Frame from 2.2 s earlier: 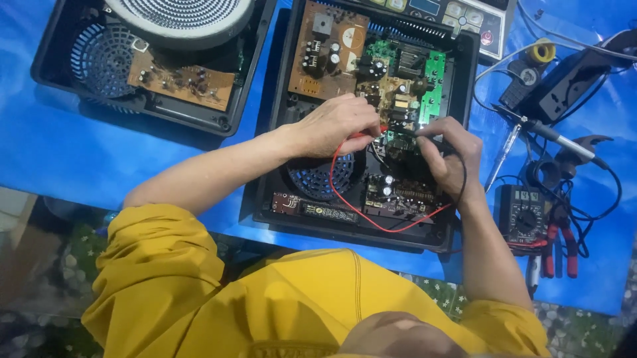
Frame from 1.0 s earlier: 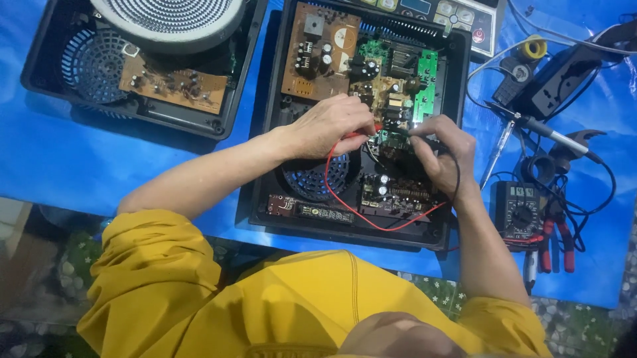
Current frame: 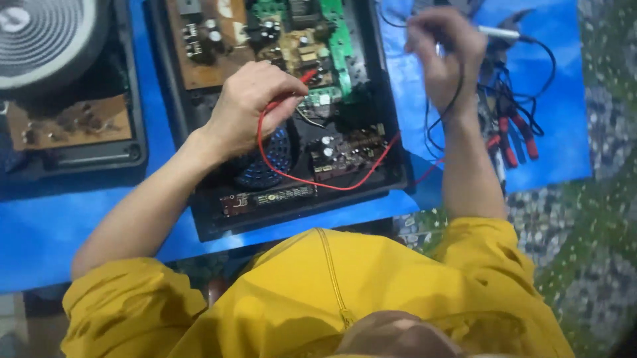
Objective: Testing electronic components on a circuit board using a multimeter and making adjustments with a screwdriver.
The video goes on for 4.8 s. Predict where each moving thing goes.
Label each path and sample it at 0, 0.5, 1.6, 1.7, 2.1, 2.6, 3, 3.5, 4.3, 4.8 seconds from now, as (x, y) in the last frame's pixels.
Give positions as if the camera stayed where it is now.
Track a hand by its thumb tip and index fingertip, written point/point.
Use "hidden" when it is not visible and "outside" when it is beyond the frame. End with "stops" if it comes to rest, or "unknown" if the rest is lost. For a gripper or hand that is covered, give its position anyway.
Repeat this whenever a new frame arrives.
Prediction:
red multimeter probe: (302, 82) (434, 70) (421, 56) stops
black multimeter probe: (430, 32) (463, 30) (447, 35) stops
left hand: (300, 94)/(303, 95) (446, 33)/(447, 27) unknown
right hand: (414, 28)/(412, 26) (453, 30)/(454, 21) (475, 88)/(470, 67) (416, 115)/(406, 95) (304, 94)/(304, 82) (293, 73)/(287, 50) (292, 73)/(286, 50) (293, 72)/(289, 49) (329, 39)/(333, 32) (317, 46)/(317, 13)

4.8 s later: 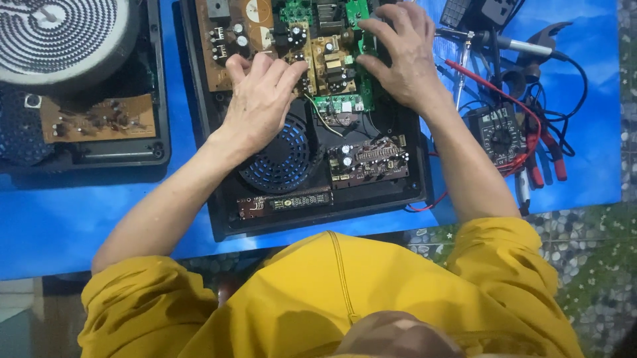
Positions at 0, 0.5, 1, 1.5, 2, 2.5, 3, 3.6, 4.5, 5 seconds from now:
left hand: (283, 89)/(301, 64) (283, 90)/(301, 65) (283, 91)/(303, 64) (290, 96)/(301, 64) (251, 50)/(245, 26) (242, 50)/(238, 16) (233, 29)/(237, 31) (228, 24)/(234, 26) (234, 33)/(252, 15) (278, 59)/(283, 53)
right hand: (359, 57)/(364, 25) (360, 38)/(358, 28) (361, 36)/(358, 24) (362, 38)/(361, 25) (383, 23)/(383, 13) (383, 31)/(385, 29) (381, 33)/(383, 28) (380, 34)/(382, 31) (386, 34)/(389, 26) (520, 38)/(523, 40)

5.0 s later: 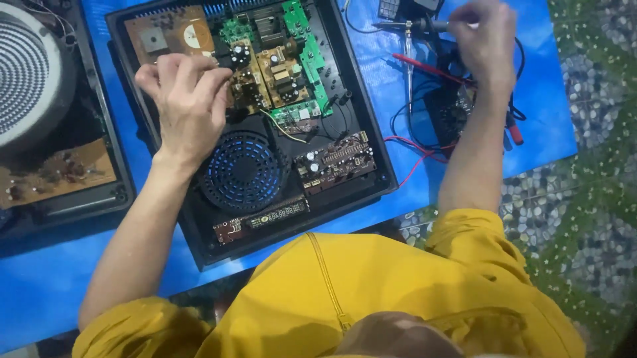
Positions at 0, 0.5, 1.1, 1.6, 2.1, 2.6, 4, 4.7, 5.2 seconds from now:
soldering iron with white handle: (460, 27) (455, 24) (454, 24) hidden hidden hidden (474, 6) stops
clear-handled screwdriver: (409, 66) (409, 66) (409, 66) (409, 66) (409, 66) (409, 66) (411, 36) (352, 60) (343, 68)
left hand: (223, 79)/(226, 73) (226, 82)/(227, 75) (225, 81)/(229, 76) (226, 83)/(229, 76) (226, 81)/(229, 77) (229, 80)/(228, 77) (226, 80)/(227, 74) (249, 91)/(239, 80) (249, 90)/(239, 80)
right hand: (453, 18)/(455, 19) (447, 28)/(440, 25) (457, 33)/(448, 20) unknown

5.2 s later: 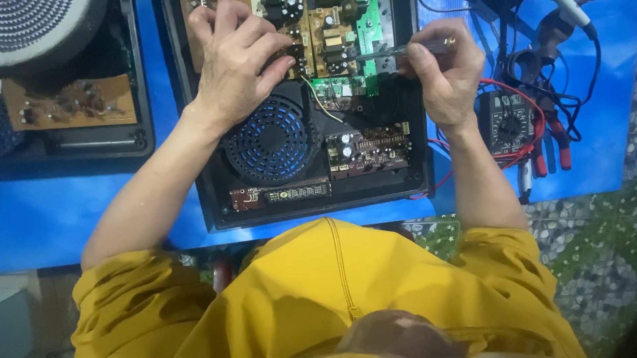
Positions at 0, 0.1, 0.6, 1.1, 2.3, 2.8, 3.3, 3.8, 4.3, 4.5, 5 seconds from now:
clear-handled screwdriver: (406, 51) (405, 51) (401, 58) (398, 57) hidden hidden outside outside outside outside outside
left hand: (295, 55)/(287, 41) (294, 55)/(286, 41) (294, 56)/(286, 41) (293, 56)/(286, 41) (342, 62)/(338, 37) (329, 9)/outside outside (323, 3)/outside stops
right hand: (411, 48)/(419, 42) (411, 48)/(418, 43) (407, 62)/(411, 53) (398, 55)/(410, 48) unknown

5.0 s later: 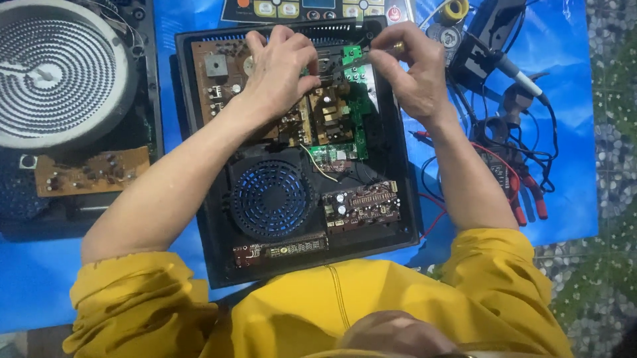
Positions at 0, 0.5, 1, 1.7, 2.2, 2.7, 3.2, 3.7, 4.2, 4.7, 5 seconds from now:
right hand: (370, 54)/(374, 45) (384, 44)/(382, 40) (373, 54)/(370, 50) (369, 48)/(375, 44) (365, 56)/(367, 52) (367, 52)/(373, 45) (362, 57)/(362, 46) (362, 57)/(362, 51) (381, 48)/(381, 46) (371, 63)/(370, 59) (373, 58)/(370, 53)

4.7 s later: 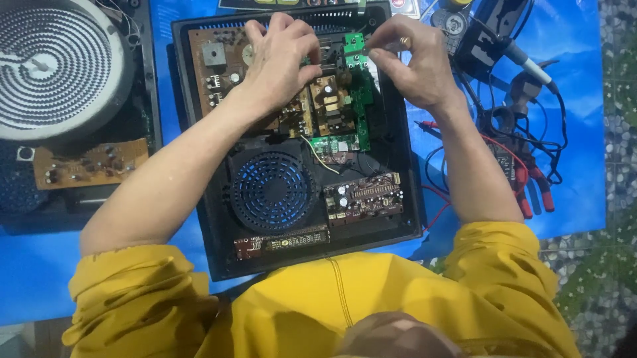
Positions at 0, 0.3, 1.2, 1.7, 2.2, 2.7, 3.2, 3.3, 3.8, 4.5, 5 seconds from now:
clear-handled screwdriver: (373, 49) (374, 43) (374, 50) (388, 45) (379, 47) (378, 51) (395, 40) (393, 40) (381, 55) (373, 53) (351, 66)
left hand: (321, 70)/(311, 61) (319, 70)/(312, 60) (319, 71)/(310, 62) (320, 70)/(311, 61) (320, 71)/(311, 62) (321, 70)/(311, 61) (319, 69)/(310, 61) (319, 69)/(310, 60) (322, 72)/(314, 58) (293, 54)/(290, 40) (287, 99)/(286, 64)
right hand: (373, 50)/(371, 46) (375, 45)/(372, 40) (370, 49)/(368, 46) (388, 36)/(387, 37) (380, 38)/(379, 41) (377, 47)/(376, 45) (397, 28)/(400, 33) (396, 29)/(398, 32) (380, 47)/(379, 50) (374, 52)/(368, 47) (347, 67)/(342, 58)

